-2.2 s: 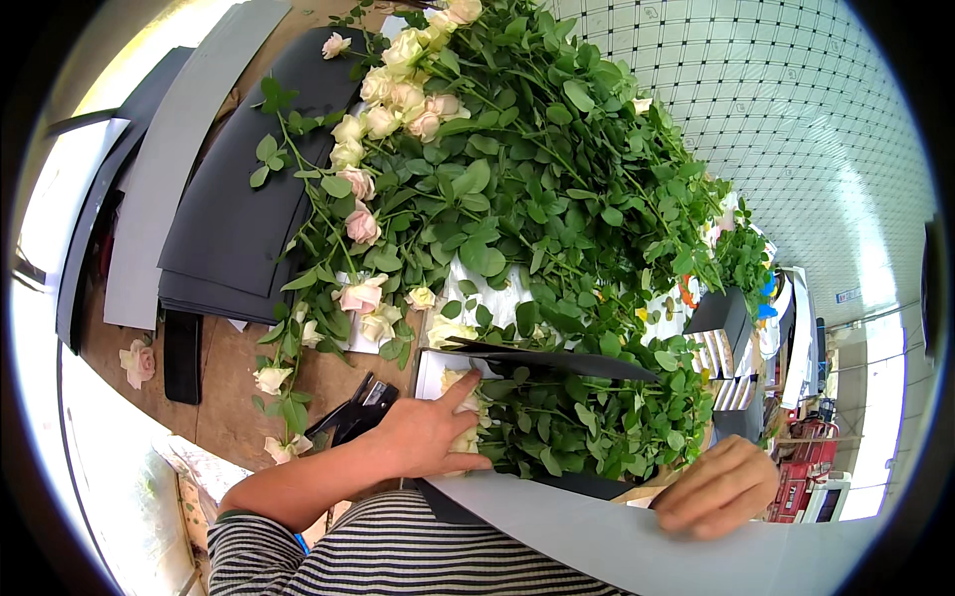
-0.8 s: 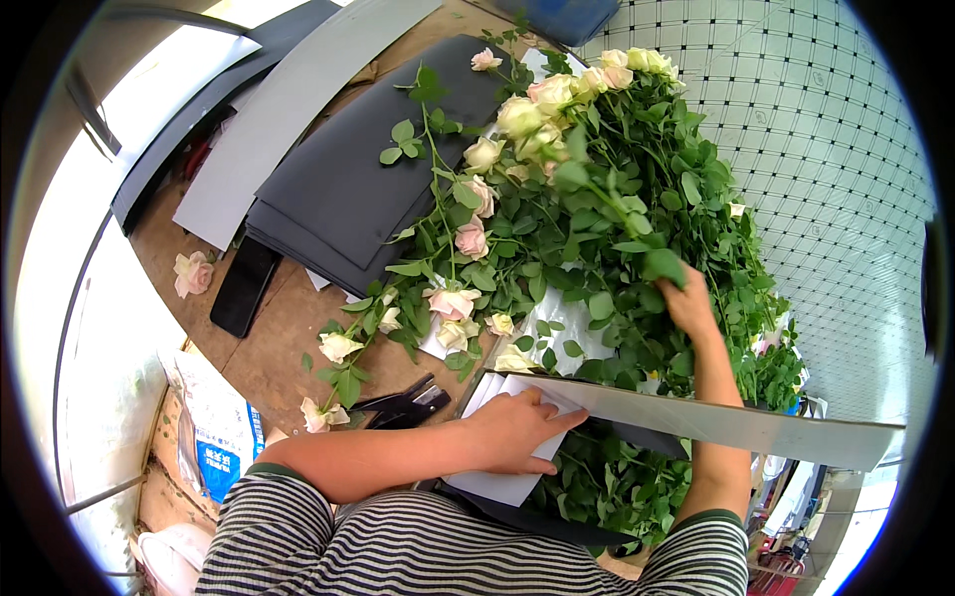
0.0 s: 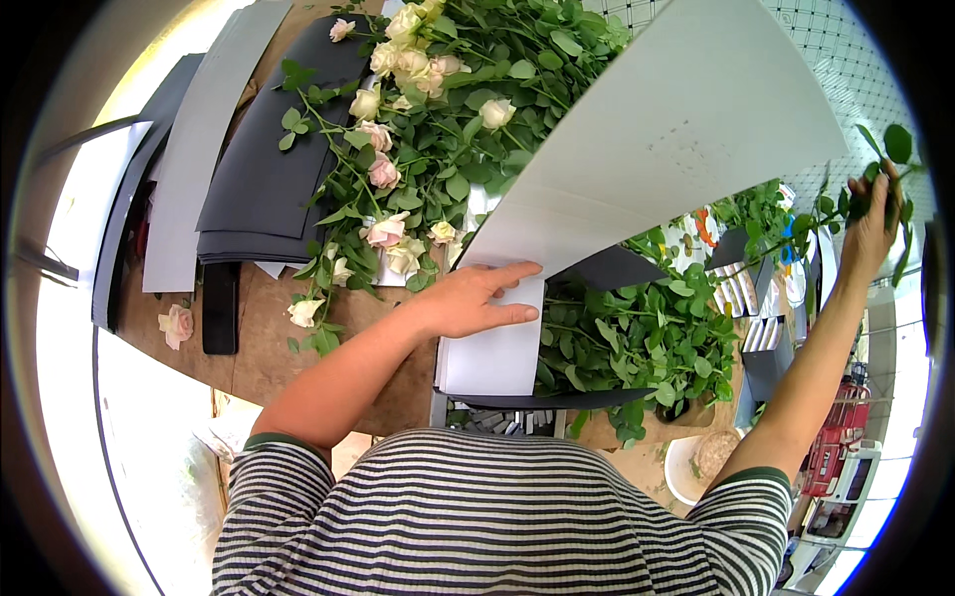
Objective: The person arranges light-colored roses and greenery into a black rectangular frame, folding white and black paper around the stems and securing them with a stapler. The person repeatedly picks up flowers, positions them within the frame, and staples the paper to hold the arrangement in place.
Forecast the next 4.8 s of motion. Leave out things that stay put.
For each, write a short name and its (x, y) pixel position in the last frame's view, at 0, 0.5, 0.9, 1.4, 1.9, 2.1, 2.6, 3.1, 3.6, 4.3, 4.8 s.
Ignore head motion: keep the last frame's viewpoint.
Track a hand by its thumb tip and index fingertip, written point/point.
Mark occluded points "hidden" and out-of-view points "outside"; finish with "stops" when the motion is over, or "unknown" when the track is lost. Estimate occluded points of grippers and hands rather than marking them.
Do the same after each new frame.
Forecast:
long white cardboard strip: (612, 171) (566, 189) (441, 196) (324, 329) (339, 343) (333, 335) (333, 322) (339, 304) (380, 339) (492, 213) (524, 185)
cream rose: (497, 113) (485, 355) (466, 377) (474, 383) (480, 384) (482, 384) (460, 387) (460, 385) (468, 386) (467, 368) (470, 360)
pink rose: hidden hidden (652, 53) (652, 53) (650, 52) (663, 51) outside (634, 161) stops
large pink rose: hidden hidden hidden hidden hidden hidden (752, 79) (715, 133) (715, 133) (715, 133) hidden
left hand: (532, 317)/(533, 266) (523, 295)/(519, 283) (482, 399)/(479, 381) (499, 404)/(477, 389) (501, 404)/(488, 391) (500, 402)/(486, 386) (470, 406)/(472, 392) (471, 403)/(473, 387) (483, 408)/(482, 394) (479, 383)/(478, 370) (477, 374)/(479, 362)
right hand: (870, 175)/(871, 158) (671, 385)/(666, 368) (666, 369)/(651, 336) (669, 112)/(687, 107) (689, 122)/(688, 118) (706, 109)/(706, 104) (807, 146)/(808, 147) (721, 230)/(726, 206) (680, 103)/(679, 95) (865, 225)/(867, 215) unknown

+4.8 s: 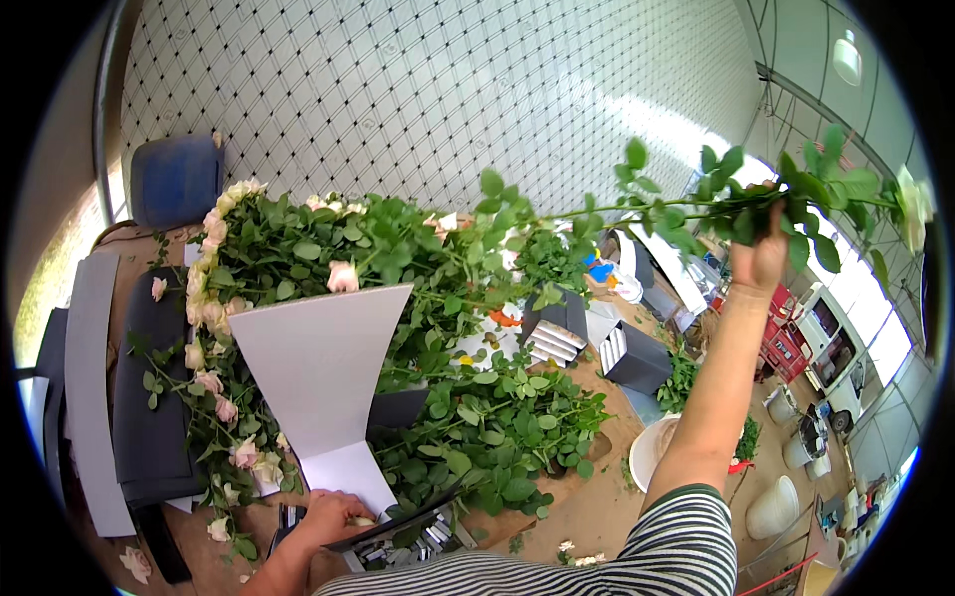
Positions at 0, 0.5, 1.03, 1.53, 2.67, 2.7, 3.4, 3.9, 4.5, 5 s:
long white cardboard strip: (325, 380) (309, 381) (350, 352) (404, 337) (375, 381) (374, 382) (374, 383) (375, 383) (374, 397) (381, 397)
pale pink rose: hidden hidden hidden (341, 459) (368, 510) (367, 509) (357, 513) (405, 504) (410, 497) (446, 498)
large cream-peach rose: (913, 206) (818, 335) (633, 405) (346, 468) (366, 512) (366, 512) (362, 513) (354, 509) (374, 514) (379, 514)
left hand: (371, 530)/(369, 522) (377, 536)/(371, 526) (377, 537)/(377, 523) (386, 535)/(382, 520) (366, 542)/(376, 532) (365, 542)/(375, 531) (372, 544)/(366, 511) (370, 544)/(367, 509) (349, 527)/(342, 495) (378, 530)/(356, 476)
right hand: (772, 207)/(762, 185) (741, 314)/(742, 314) (638, 346)/(627, 324) (474, 437)/(445, 413) (405, 508)/(392, 504) (405, 508)/(391, 505) (372, 490)/(362, 482) (397, 481)/(380, 481) (390, 486)/(370, 488) (394, 496)/(375, 488)

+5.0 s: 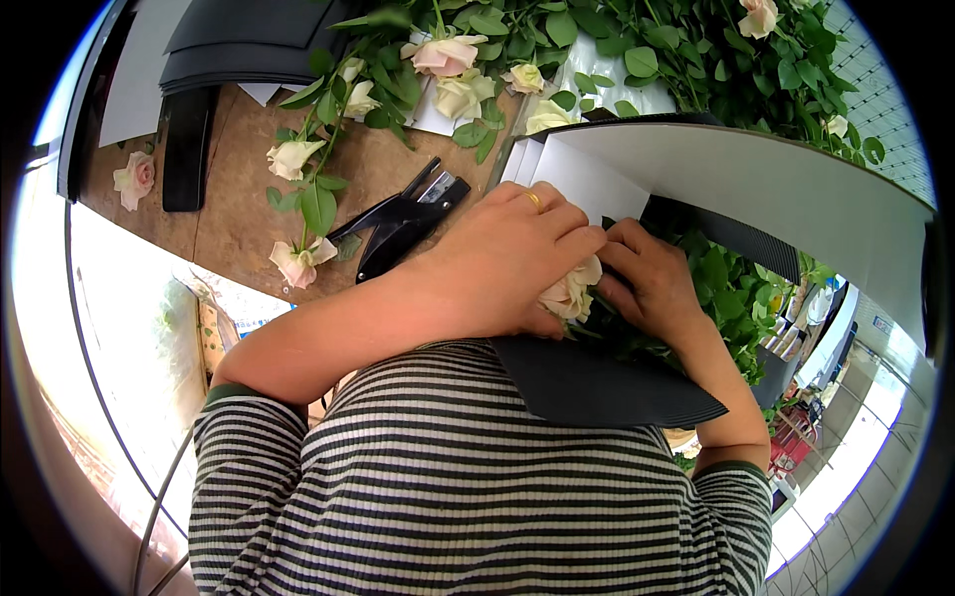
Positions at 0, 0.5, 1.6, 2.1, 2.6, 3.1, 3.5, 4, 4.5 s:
long white cardboard strip: (716, 173) (711, 169) (752, 177) (692, 110) (676, 87) (701, 127) (723, 147) (746, 161) (629, 231)
pale pink rose: (585, 271) (584, 265) (628, 202) (540, 313) (506, 288) (523, 294) (540, 259) (529, 290) (504, 279)
large cream-peach rose: (567, 295) hidden (771, 346) hidden hidden hidden hidden hidden hidden
left hand: (546, 316)/(603, 232) (542, 330)/(608, 279) (541, 329)/(556, 307) (524, 313)/(539, 293) (530, 313)/(546, 284) (534, 303)/(542, 279) (534, 323)/(550, 304) (542, 332)/(584, 271) (526, 322)/(541, 274)
right hand: (598, 281)/(592, 252) (569, 295)/(591, 247) (741, 320)/(748, 279) unknown

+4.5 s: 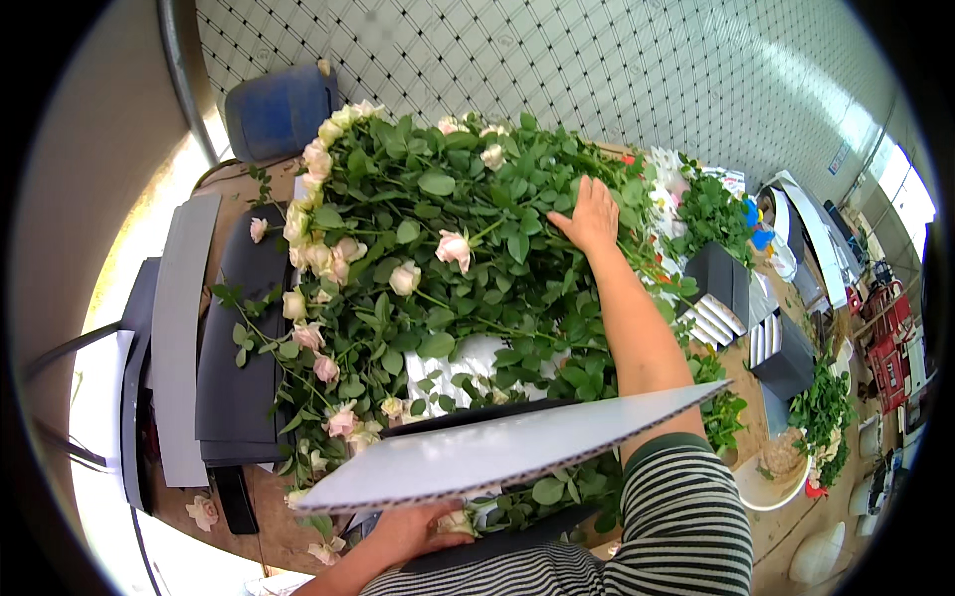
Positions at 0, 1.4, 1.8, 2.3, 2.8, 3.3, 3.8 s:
long white cardboard strip: (492, 454) (448, 419) (445, 351) (532, 334) (526, 357) (518, 354) (427, 444)
pink rose: (454, 249) (571, 347) hidden (425, 505) (435, 484) hidden hidden
left hand: (465, 541)/(455, 511) (463, 541)/(455, 513) (462, 538)/(455, 508) (462, 539)/(460, 504) (456, 543)/(460, 511) (460, 533)/(450, 484) (460, 541)/(453, 493)
right hand: (551, 218)/(580, 178) (607, 271)/(584, 262) (864, 195)/(854, 175) (559, 474)/(531, 453) (486, 479)/(480, 469) (489, 492)/(480, 491) (575, 177)/(573, 159)

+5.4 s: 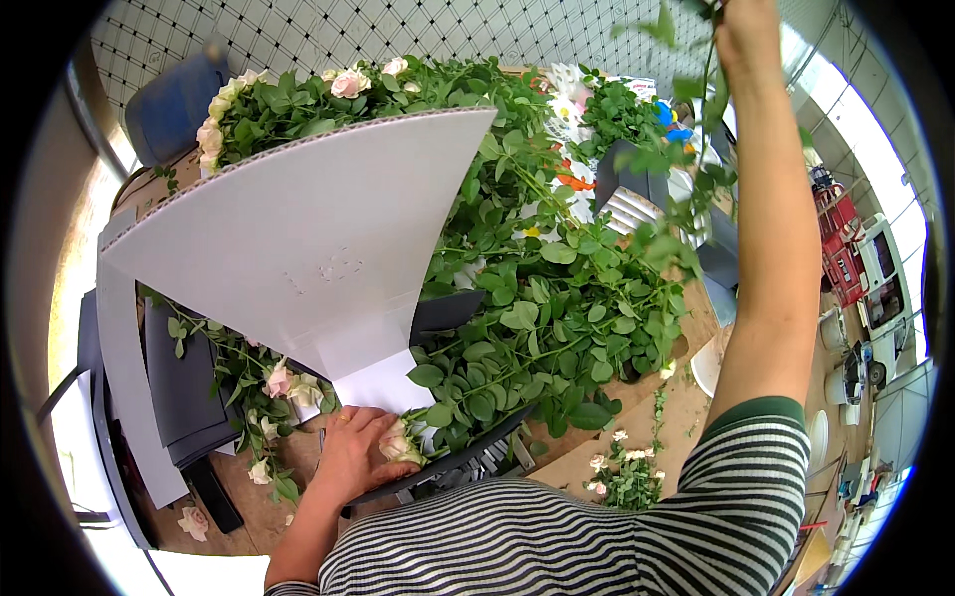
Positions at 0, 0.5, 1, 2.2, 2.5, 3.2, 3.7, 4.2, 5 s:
long white cardboard strip: (336, 261) (350, 257) (399, 242) (339, 271) (327, 271) (397, 240) (430, 256) (435, 257) (330, 399)
cream rose: (701, 60) (640, 29) hidden (386, 418) (383, 420) (386, 416) (389, 413) (389, 417) hidden
left hand: (408, 470)/(390, 423) (411, 467)/(394, 420) (416, 465)/(399, 415) (417, 475)/(396, 423) (415, 473)/(391, 424) (421, 465)/(396, 419) (428, 466)/(403, 422) (423, 472)/(402, 427) (419, 473)/(391, 419)

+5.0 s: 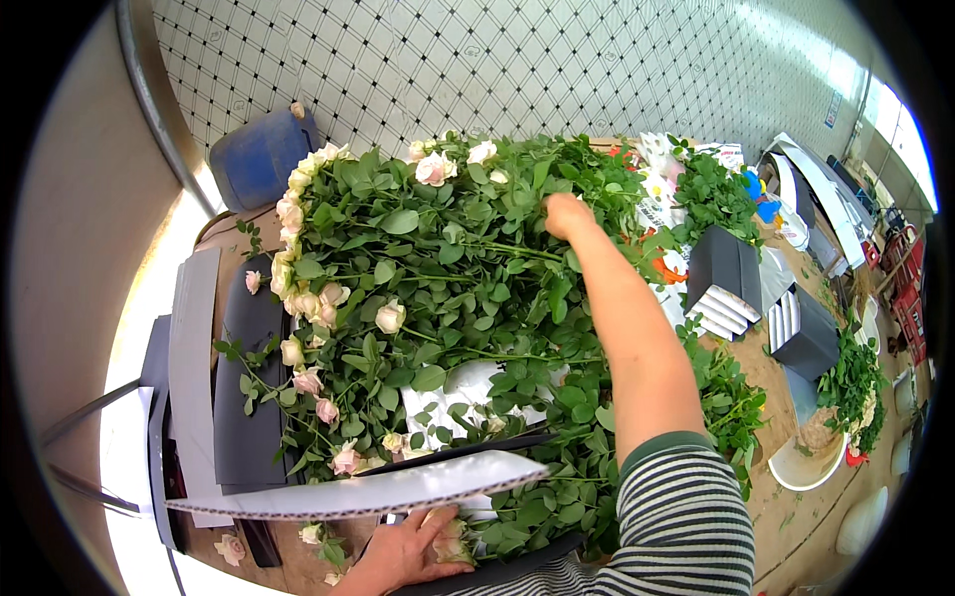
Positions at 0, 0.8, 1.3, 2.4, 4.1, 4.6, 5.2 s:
long white cardboard strip: (395, 489) (475, 477) (467, 440) (532, 355) (484, 394) (503, 394) (474, 532)
cream rose: (454, 553) (457, 552) (454, 547) (475, 547) (465, 552) (466, 562) hidden
large pink rose: (434, 170) (457, 201) (600, 28) (436, 518) (450, 469) (426, 482) hidden
left hand: (468, 568)/(453, 516) (477, 563)/(454, 514) (477, 565)/(450, 504) (483, 558)/(464, 508) (479, 564)/(461, 516) (466, 548)/(450, 504) (414, 507)/(421, 495)
right hand: (555, 217)/(552, 207) (550, 171)/(541, 151) (592, 123)/(580, 99) (602, 461)/(567, 449) (480, 470)/(452, 461) (514, 439)/(504, 418) (525, 559)/(500, 557)

